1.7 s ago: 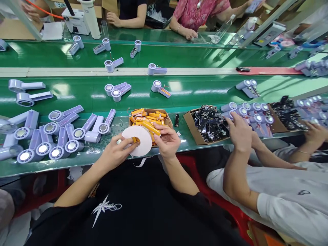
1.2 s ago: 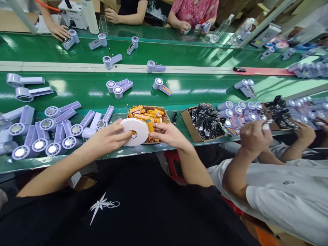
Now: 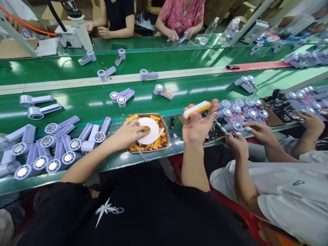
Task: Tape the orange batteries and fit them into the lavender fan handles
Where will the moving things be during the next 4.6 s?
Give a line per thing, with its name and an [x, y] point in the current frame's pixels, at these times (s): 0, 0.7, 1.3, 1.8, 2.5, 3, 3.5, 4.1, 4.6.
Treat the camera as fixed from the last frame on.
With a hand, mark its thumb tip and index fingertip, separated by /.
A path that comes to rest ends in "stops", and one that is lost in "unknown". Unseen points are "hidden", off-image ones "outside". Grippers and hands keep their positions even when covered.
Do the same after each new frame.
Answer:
white tape roll: [146, 131] [143, 128] [143, 128] [143, 128] [128, 129] [131, 139] [130, 139] [138, 136] [138, 136]
orange battery: [198, 109] [165, 100] [141, 102] [163, 100] stops
orange battery: hidden hidden hidden hidden [149, 121] [143, 128] [147, 132] [178, 117] [169, 103]
lavender handheld fan: [125, 98] [134, 101] [138, 101] [159, 98] stops
lavender handheld fan: [119, 94] [119, 94] [119, 94] [119, 94] [119, 94] [119, 94] [119, 94] [145, 88] [126, 98]
left hand: [139, 140]/[149, 135] [130, 107]/[131, 105] [137, 100]/[138, 100] [139, 128]/[145, 119] [125, 141]/[130, 134] [125, 149]/[134, 142] [121, 150]/[135, 145] [142, 103]/[144, 97] [122, 105]/[124, 104]
right hand: [188, 112]/[205, 100] [160, 109]/[167, 97] [141, 107]/[138, 101] [165, 111]/[162, 111] [150, 122]/[148, 117] [149, 130]/[150, 126] [143, 137]/[145, 127] [170, 122]/[175, 110] [163, 108]/[167, 101]

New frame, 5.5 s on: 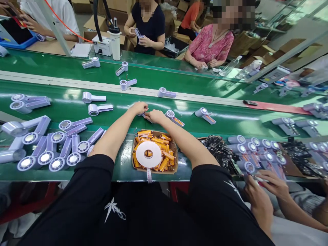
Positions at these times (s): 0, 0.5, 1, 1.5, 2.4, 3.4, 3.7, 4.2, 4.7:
white tape roll: [149, 154] [149, 154] [129, 148] [127, 147] [136, 156] [150, 157] stops
orange battery: [147, 115] [151, 115] [174, 121] stops
orange battery: hidden hidden [154, 150] [151, 146] [152, 153] [188, 164] [186, 165] [176, 141] [143, 107]
lavender handheld fan: [144, 113] [149, 116] [169, 117] stops
lavender handheld fan: [99, 109] [99, 109] [99, 109] [99, 109] [99, 109] [123, 110] [126, 107] [132, 111] [136, 115]
left hand: [146, 110]/[146, 111] [148, 123]/[150, 121] [132, 161]/[133, 152] [124, 154]/[128, 151] [127, 161]/[138, 160] [131, 118]/[129, 112] [123, 112]/[124, 108] [127, 115]/[129, 114] [130, 115]/[131, 115]
right hand: [144, 117]/[145, 116] [150, 117]/[150, 116] [152, 145]/[150, 142] [147, 156]/[147, 149] [151, 156]/[158, 154] [181, 166]/[187, 152] [181, 166]/[188, 154] [175, 143]/[180, 134] [139, 111]/[140, 105]

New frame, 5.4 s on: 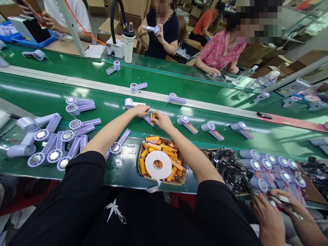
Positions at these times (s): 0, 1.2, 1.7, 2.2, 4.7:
orange battery: [153, 118] [154, 120] [157, 121] [162, 121] [180, 131]
lavender handheld fan: [148, 119] [155, 118] [156, 119] [161, 120] [175, 127]
left hand: [146, 115]/[147, 114] [156, 112]/[154, 112] [160, 113]/[157, 111] [166, 114]/[165, 110] [87, 200]/[89, 201]
right hand: [150, 120]/[151, 115] [153, 120]/[151, 121] [160, 123]/[157, 122] [161, 120]/[164, 120] [192, 158]/[190, 159]

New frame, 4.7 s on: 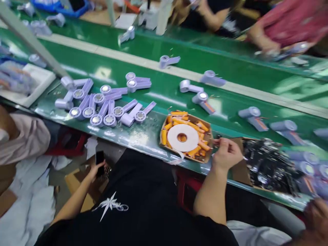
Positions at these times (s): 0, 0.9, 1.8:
black smartphone: [100, 163] [113, 157] [110, 159]
left hand: [107, 160]/[108, 161] [118, 156]/[117, 156] [110, 154]/[115, 158]
right hand: [223, 140]/[218, 142] [217, 140]/[212, 141] [216, 136]/[210, 138]

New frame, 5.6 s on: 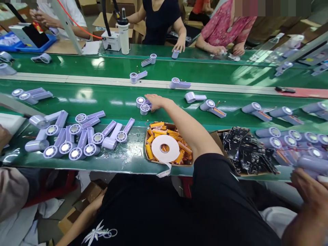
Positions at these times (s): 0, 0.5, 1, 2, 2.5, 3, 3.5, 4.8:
white tape roll: [165, 148] [165, 148] [165, 148] [155, 140] [162, 143] [166, 151] [168, 149] [173, 136]
orange battery: hidden hidden hidden [192, 145] [210, 148] [211, 149] [213, 149] hidden
lavender handheld fan: [195, 98] [195, 98] [195, 98] [195, 98] [195, 98] [195, 98] [195, 98] [238, 91]
pair of lavender handheld fans: [145, 105] [140, 120] [132, 148] [139, 143] [143, 140] stops

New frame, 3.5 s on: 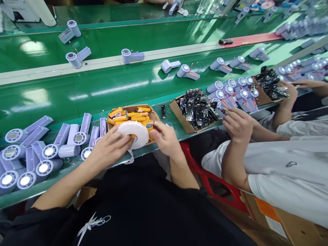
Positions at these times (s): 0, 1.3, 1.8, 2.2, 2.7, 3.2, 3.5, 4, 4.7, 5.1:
white tape roll: [132, 135] [135, 120] [135, 120] [135, 120] [135, 120] [135, 120] [134, 121] [108, 124] [114, 134] [118, 132]
orange battery: [150, 129] hidden [190, 141] [173, 96] [137, 84] [137, 85] [151, 89] stops
orange battery: hidden hidden hidden hidden hidden hidden hidden hidden [149, 117] [138, 132]
lavender handheld fan: [170, 66] [189, 52] [149, 77] [141, 82] [132, 88] [135, 84] [145, 85] stops
left hand: [126, 143]/[133, 141] [180, 55]/[172, 56] [130, 85]/[136, 85] unknown

